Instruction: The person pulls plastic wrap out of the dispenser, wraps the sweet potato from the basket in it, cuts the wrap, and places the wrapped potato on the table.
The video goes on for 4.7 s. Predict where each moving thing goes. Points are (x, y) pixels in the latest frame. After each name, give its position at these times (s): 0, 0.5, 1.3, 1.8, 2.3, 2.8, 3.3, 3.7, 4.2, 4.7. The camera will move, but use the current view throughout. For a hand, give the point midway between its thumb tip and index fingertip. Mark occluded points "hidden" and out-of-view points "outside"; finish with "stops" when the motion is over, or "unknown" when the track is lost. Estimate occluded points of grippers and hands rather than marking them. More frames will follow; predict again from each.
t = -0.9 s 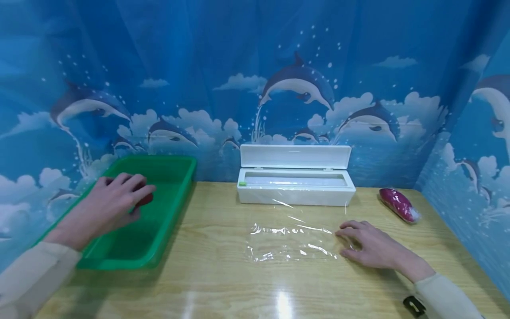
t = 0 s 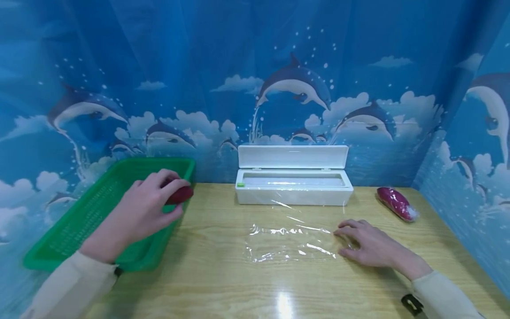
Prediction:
purple sweet potato: (175, 193) (209, 199) (276, 215) (296, 220) (296, 224) (289, 240) (288, 230) stops
clear plastic wrap sheet: (292, 239) (292, 239) (292, 239) (292, 239) (292, 239) (293, 237) (294, 235) (295, 232) (294, 227) (293, 224)
left hand: (185, 199) (220, 204) (284, 218) (306, 223) (306, 225) (285, 234) (255, 261) (250, 252) (249, 245) (247, 235)
right hand: (335, 243) (336, 242) (335, 243) (336, 242) (338, 237) (343, 260) (345, 260) (345, 258) (345, 255) (341, 252)

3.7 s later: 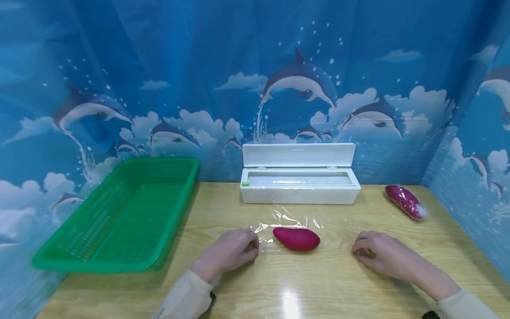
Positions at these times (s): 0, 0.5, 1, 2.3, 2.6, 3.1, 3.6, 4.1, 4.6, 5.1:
purple sweet potato: (297, 238) (297, 238) (297, 238) (297, 238) (297, 238) (294, 211) stops
clear plastic wrap sheet: (302, 232) (301, 228) (300, 224) (297, 212) (297, 211) (301, 211) (301, 210) (299, 209) stops
left hand: (256, 252) (255, 245) (252, 235) (253, 203) (250, 196) (289, 216) (289, 210) (289, 210) (290, 209) (286, 211)
right hand: (353, 258) (353, 255) (349, 252) (339, 208) (339, 208) (340, 207) (345, 198) (315, 215) (299, 213) (301, 209)

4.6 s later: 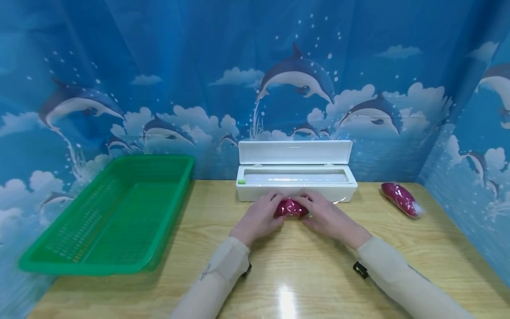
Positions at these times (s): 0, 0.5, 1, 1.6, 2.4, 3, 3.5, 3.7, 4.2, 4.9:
left hand: (286, 207) (282, 209) (281, 206) (282, 209) (245, 181) stops
right hand: (295, 211) (298, 207) (296, 205) (297, 207) (295, 203) (257, 179) (242, 181) (240, 182) (242, 185) (248, 185)

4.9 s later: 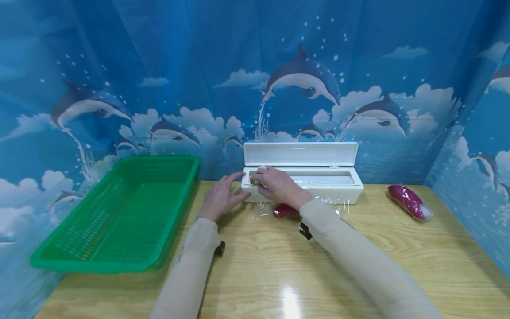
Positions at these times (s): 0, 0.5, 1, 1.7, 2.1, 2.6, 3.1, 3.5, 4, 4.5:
green sliding cutter tab: (254, 183) (263, 182) (272, 183) (295, 184) (298, 184) (303, 184) (322, 184) (332, 184) (332, 184) (337, 184)
right hand: (253, 187) (263, 187) (272, 187) (297, 187) (299, 188) (304, 188) (322, 188) (330, 187) (331, 188) (335, 188)

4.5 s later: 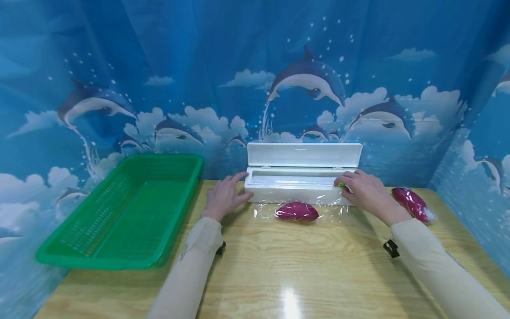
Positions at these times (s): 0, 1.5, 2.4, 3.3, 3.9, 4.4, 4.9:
purple sweet potato: (297, 212) (297, 212) (297, 212) (297, 212) (301, 212) (307, 223) (305, 223)
clear plastic wrap sheet: (299, 208) (299, 208) (301, 205) (302, 213) (305, 213) (309, 222) (307, 222)
green sliding cutter tab: (340, 185) (362, 186) hidden (361, 186) stops
left hand: (250, 184) (250, 183) (260, 189) (268, 210) (303, 213) (305, 223) (305, 222)
right hand: (338, 190) (359, 190) (348, 194) (346, 228) (337, 220) (335, 213) (317, 214)

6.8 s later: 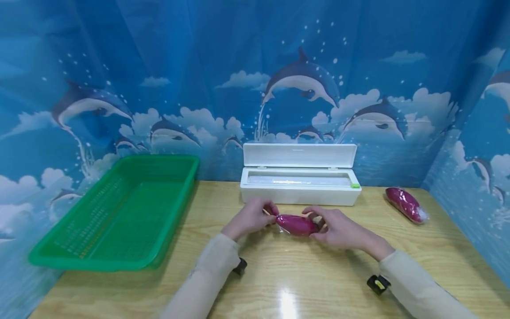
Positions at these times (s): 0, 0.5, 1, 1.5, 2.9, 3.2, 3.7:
purple sweet potato: (297, 225) (296, 224) (295, 225) (293, 223) (347, 219) (386, 214) (395, 203)
clear plastic wrap sheet: (296, 225) (296, 224) (295, 225) (293, 223) (347, 219) (386, 214) (395, 203)
left hand: (277, 218) (284, 226) (287, 225) (281, 226) (267, 192) stops
right hand: (307, 227) (302, 227) (301, 226) (300, 225) (354, 223) (391, 217) (399, 210)

